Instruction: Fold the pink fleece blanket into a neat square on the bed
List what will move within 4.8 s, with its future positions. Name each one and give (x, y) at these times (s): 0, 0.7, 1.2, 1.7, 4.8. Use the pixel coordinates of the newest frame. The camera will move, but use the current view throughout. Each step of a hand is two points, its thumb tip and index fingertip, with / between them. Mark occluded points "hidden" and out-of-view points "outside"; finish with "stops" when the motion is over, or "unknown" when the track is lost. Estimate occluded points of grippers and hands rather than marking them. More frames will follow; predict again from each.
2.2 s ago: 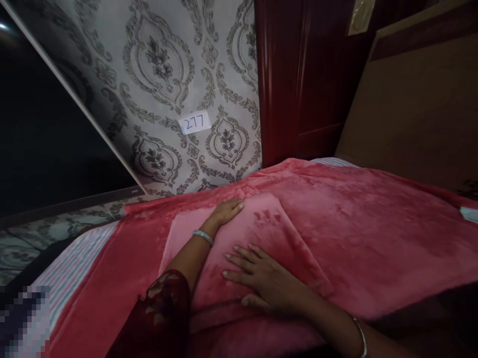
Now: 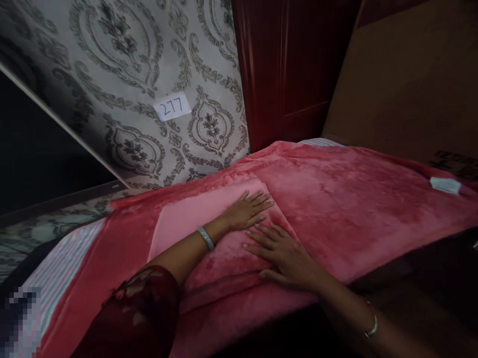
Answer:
folded pink fleece blanket: (221, 244) (221, 244) (221, 244) (226, 246) (231, 250)
left hand: (265, 217)/(274, 204) (223, 260)/(224, 235) (208, 273)/(209, 246) (173, 317)/(167, 280) (157, 225)/(153, 218)
right hand: (257, 275)/(242, 247) (258, 242)/(248, 224) (274, 247)/(259, 229) (288, 273)/(275, 234) (253, 190)/(254, 182)

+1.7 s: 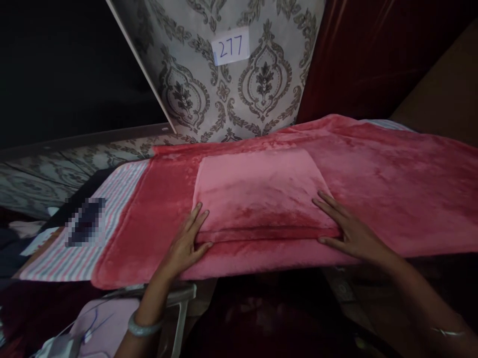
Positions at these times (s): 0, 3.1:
left hand: (207, 239)/(207, 212) (198, 167)/(192, 162)
right hand: (315, 233)/(312, 199) (294, 157)/(294, 150)

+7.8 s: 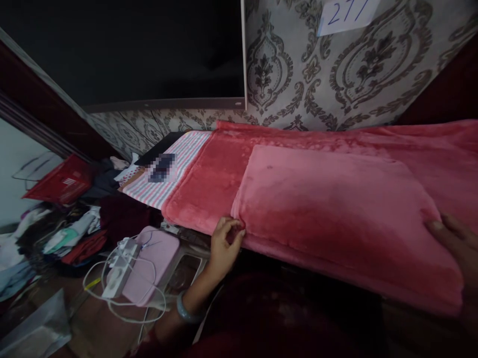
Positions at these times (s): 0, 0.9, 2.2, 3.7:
folded pink fleece blanket: (335, 207) (327, 204) (309, 204) (304, 205)
left hand: (243, 229)/(244, 228) (229, 220)/(227, 223) (235, 214)/(229, 222) (284, 163)/(280, 150)
right hand: (425, 221)/(419, 203) (407, 219)/(409, 200) (417, 236)/(423, 216) (339, 165)/(340, 154)

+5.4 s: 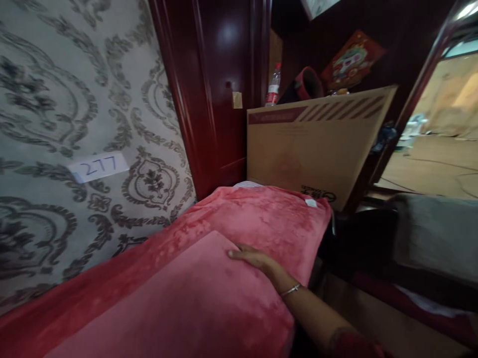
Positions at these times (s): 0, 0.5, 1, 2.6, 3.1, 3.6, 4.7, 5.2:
folded pink fleece blanket: (190, 308) (209, 306) (233, 304) (240, 319) (230, 310) (247, 302) outside outside

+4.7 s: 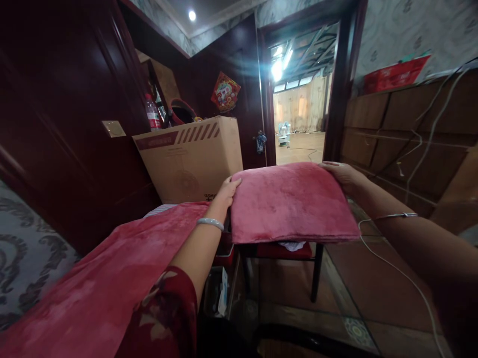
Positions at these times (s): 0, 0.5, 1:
left hand: (244, 178)/(241, 175) (243, 180)/(233, 169) (228, 198)/(223, 187)
right hand: (315, 165)/(314, 166) (313, 166)/(319, 159) (303, 164)/(312, 162)

